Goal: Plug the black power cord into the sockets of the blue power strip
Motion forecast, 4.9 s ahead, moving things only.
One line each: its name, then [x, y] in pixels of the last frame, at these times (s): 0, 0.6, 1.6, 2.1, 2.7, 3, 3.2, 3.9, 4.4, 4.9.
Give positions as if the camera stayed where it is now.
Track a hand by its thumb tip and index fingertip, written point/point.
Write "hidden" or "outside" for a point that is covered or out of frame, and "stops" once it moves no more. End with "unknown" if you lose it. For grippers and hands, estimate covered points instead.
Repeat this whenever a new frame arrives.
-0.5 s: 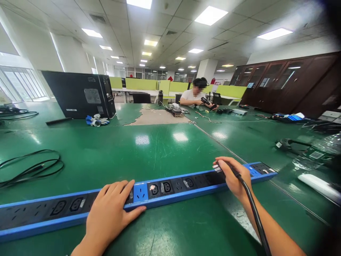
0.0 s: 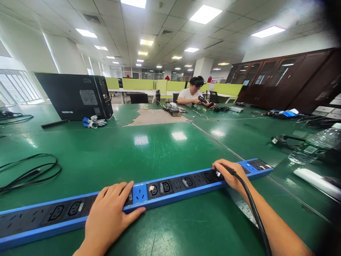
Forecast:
black power cord with plug: [227, 169] [224, 171] [208, 180] [183, 180] [182, 184] [181, 184] [184, 186] [128, 194] [134, 195] [141, 198]
left hand: [141, 206]/[132, 183] [140, 205]/[133, 183] [140, 205]/[132, 184] [141, 206]/[133, 184] [139, 205]/[133, 183] [162, 201]/[161, 179] [181, 190]/[185, 176] [132, 198]/[132, 183] [139, 195]/[140, 181] [142, 200]/[148, 183]
right hand: [215, 163]/[214, 169] [213, 166]/[209, 166] [193, 169]/[188, 175] [171, 174]/[170, 176] [173, 189]/[175, 172] [176, 196]/[177, 171] [181, 190]/[177, 173] [174, 203]/[178, 172] stops

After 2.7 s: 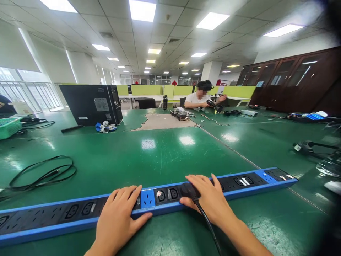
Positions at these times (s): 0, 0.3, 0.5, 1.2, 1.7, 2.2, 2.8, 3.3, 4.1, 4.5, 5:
black power cord with plug: [190, 191] [189, 191] [193, 193] [137, 197] [142, 199] [149, 203] [148, 201] stops
left hand: [147, 210]/[141, 187] [170, 208]/[169, 185] [189, 198]/[194, 183] [140, 202]/[140, 187] [147, 200]/[148, 185] [149, 205]/[155, 188] [153, 207]/[152, 187] [152, 209]/[152, 189] [151, 209]/[152, 190] stops
right hand: [181, 196]/[183, 178] [184, 203]/[185, 178] [190, 197]/[185, 179] [182, 211]/[186, 179] stops

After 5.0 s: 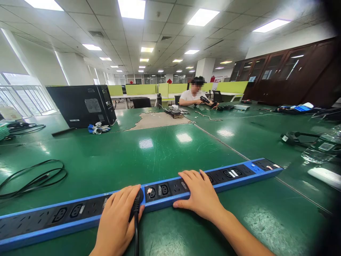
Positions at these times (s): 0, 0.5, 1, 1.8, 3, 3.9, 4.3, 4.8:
black power cord with plug: [137, 198] [111, 193] [131, 198] stops
left hand: [139, 205]/[141, 188] [118, 195]/[114, 182] [132, 201]/[133, 186] [136, 204]/[136, 187] [136, 204]/[135, 188] [135, 204]/[135, 189] [135, 203]/[134, 186] [135, 203]/[132, 185]

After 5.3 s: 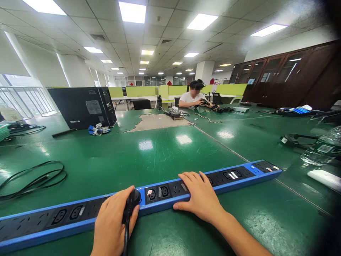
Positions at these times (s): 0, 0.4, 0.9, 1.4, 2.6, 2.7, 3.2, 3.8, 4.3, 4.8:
left hand: [135, 206]/[133, 190] [134, 204]/[131, 189] [134, 205]/[133, 191] [134, 205]/[132, 188] [135, 205]/[129, 189] [136, 205]/[130, 190] [136, 205]/[135, 191] [135, 206]/[138, 189] [134, 206]/[137, 187] [133, 206]/[128, 198]

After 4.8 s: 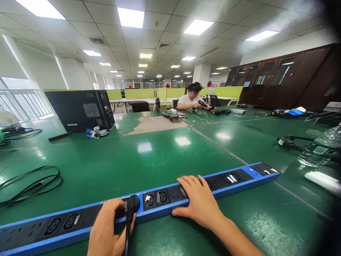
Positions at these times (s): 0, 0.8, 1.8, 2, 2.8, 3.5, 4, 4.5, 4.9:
left hand: [130, 213]/[125, 205] [131, 214]/[129, 196] [131, 214]/[133, 197] [133, 215]/[130, 196] [133, 214]/[129, 198] stops

